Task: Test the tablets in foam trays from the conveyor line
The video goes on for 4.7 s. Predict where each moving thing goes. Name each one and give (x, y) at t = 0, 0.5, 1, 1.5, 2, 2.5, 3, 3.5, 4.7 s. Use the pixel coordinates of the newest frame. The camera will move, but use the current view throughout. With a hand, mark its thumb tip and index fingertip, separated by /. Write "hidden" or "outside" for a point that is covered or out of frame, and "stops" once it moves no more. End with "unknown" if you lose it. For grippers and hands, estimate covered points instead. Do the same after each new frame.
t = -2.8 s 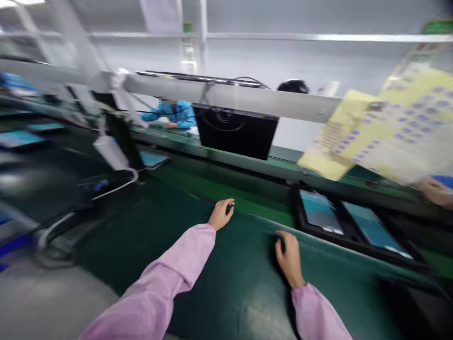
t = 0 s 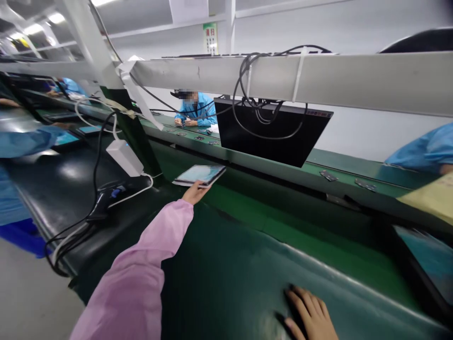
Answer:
tablet with teal screen: (200, 175) outside hidden outside outside hidden outside outside outside
white foam tray: (199, 178) (308, 323) outside outside outside outside stops
left hand: (202, 179)/(205, 178) outside (255, 283)/(280, 306) (282, 287)/(290, 303) (282, 297)/(286, 305) (280, 292)/(286, 304) (280, 294)/(285, 304) (273, 281)/(282, 297) (272, 278)/(278, 289)
right hand: (286, 320)/(284, 294) outside/(365, 334) outside outside outside outside outside outside outside

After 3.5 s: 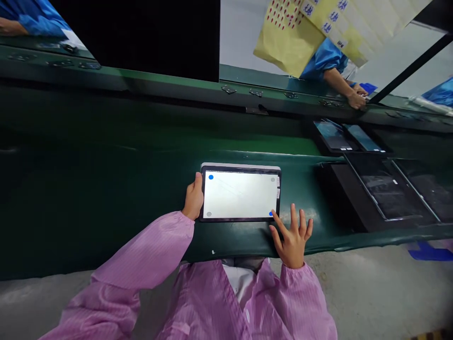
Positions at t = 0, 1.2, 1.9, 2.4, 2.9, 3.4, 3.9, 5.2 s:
right hand: (270, 225)/(273, 211) (271, 227)/(272, 214) (251, 204)/(258, 186) (204, 238)/(208, 215) (249, 205)/(256, 187) (239, 214)/(243, 195) (205, 238)/(208, 215) (209, 234)/(209, 212)

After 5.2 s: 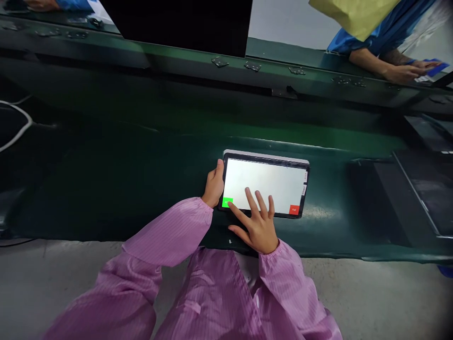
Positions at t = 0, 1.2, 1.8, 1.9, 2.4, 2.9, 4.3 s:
left hand: (222, 157)/(234, 168) (223, 158)/(235, 170) (222, 157)/(233, 170) (222, 156)/(233, 169) (222, 157)/(234, 168) (224, 158)/(234, 171) (224, 166)/(220, 153)
right hand: (228, 223)/(229, 201) (244, 204)/(245, 185) (227, 233)/(230, 208) (226, 232)/(229, 207) (228, 229)/(229, 206) (275, 212)/(275, 196) (315, 182)/(303, 170)

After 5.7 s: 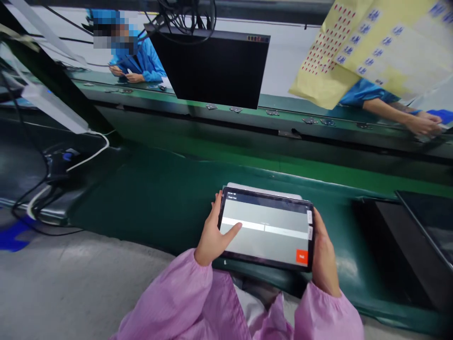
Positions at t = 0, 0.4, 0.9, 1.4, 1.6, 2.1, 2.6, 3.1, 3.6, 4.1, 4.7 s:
tablet with teal screen: (265, 228) (271, 229) (270, 229) (272, 245) (270, 252) (260, 247) (252, 239) (294, 171) (303, 156) (321, 155) (323, 153)
white foam tray: (263, 214) (263, 214) (263, 214) (263, 214) (263, 214) (263, 214) (249, 231) (294, 173) (303, 157) (319, 158) (322, 157)
left hand: (238, 222)/(219, 193) (236, 232)/(212, 195) (233, 230)/(210, 195) (234, 256)/(225, 202) (231, 275)/(226, 211) (216, 265)/(198, 211) (220, 256)/(209, 217) (270, 164)/(263, 143) (243, 160)/(241, 149) (244, 160)/(242, 149) (245, 177)/(252, 175)
right hand: (319, 232)/(314, 210) (302, 242)/(332, 214) (294, 235)/(335, 212) (314, 245)/(322, 224) (314, 250)/(323, 234) (304, 271)/(318, 255) (279, 281)/(293, 253) (290, 192)/(320, 182) (300, 175)/(327, 162) (333, 170)/(345, 169) (248, 185)/(243, 176)

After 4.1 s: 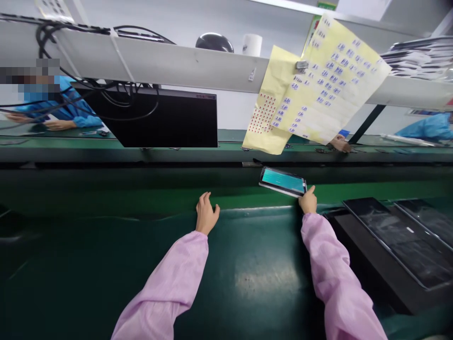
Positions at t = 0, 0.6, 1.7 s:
left hand: (215, 205)/(211, 193) (220, 227)/(228, 222) (224, 238)/(227, 229)
right hand: (296, 192)/(304, 189) (225, 236)/(218, 227) (224, 246)/(221, 238)

